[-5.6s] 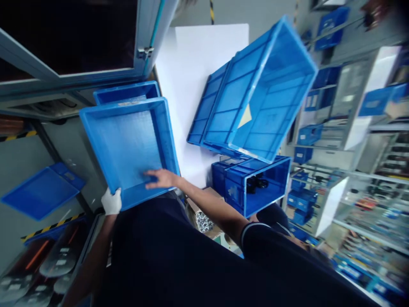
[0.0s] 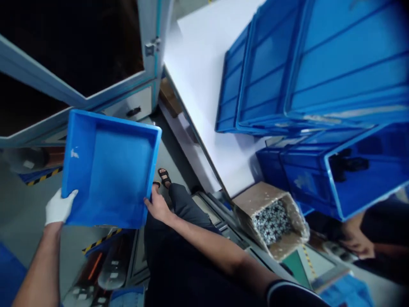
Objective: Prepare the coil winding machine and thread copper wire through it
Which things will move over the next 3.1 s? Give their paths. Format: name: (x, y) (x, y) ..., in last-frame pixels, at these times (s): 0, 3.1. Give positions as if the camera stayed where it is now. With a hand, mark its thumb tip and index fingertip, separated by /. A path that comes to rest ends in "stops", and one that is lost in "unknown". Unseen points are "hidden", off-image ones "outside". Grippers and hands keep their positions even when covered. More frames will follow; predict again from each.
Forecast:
stack of blue plastic crates: (112, 171) (101, 232)

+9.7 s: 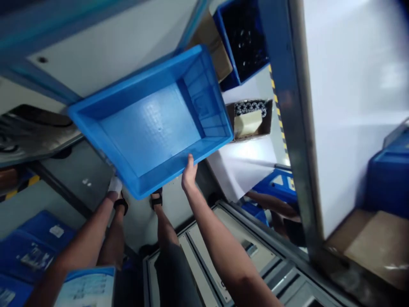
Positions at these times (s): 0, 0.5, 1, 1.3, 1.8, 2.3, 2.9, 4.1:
stack of blue plastic crates: (26, 256) (26, 256) (26, 256) outside outside outside outside hidden
light blue plastic crate: (157, 124) (174, 131) (174, 131) (174, 131) hidden hidden hidden hidden
right hand: (191, 153)/(190, 150) (161, 212)/(167, 209) unknown

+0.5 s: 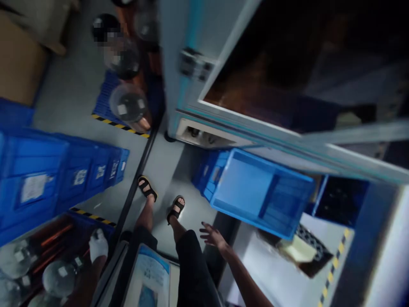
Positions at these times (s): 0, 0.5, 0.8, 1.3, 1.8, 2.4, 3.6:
stack of blue plastic crates: (45, 179) (45, 179) (63, 173) (35, 136) (26, 125) (4, 88) outside
right hand: (205, 220)/(201, 223) outside/(17, 128) (31, 146)/(45, 135) (4, 145)/(36, 138) outside/(21, 129) outside outside

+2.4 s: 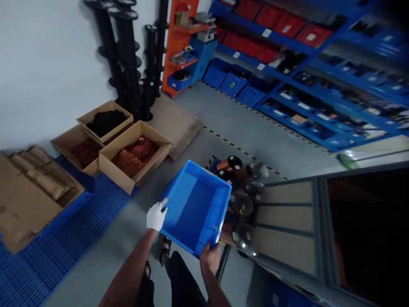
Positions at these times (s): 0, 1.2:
stack of blue plastic crates: (195, 207) (231, 126)
left hand: (165, 207)/(165, 198) (219, 110)/(219, 108)
right hand: (211, 241)/(215, 239) (243, 134)/(245, 136)

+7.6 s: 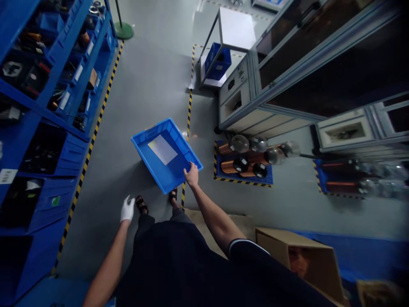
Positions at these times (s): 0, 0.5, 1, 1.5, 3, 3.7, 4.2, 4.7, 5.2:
stack of blue plastic crates: (166, 155) (165, 157) (159, 119) (158, 77) outside outside outside outside outside
left hand: (142, 196)/(137, 192) (157, 184)/(154, 186) (141, 138)/(139, 141) (138, 85)/(137, 89) outside outside outside outside outside
right hand: (185, 169)/(190, 162) (194, 161)/(194, 163) (181, 133)/(183, 132) (175, 93)/(177, 94) outside/(186, 1) outside outside outside outside

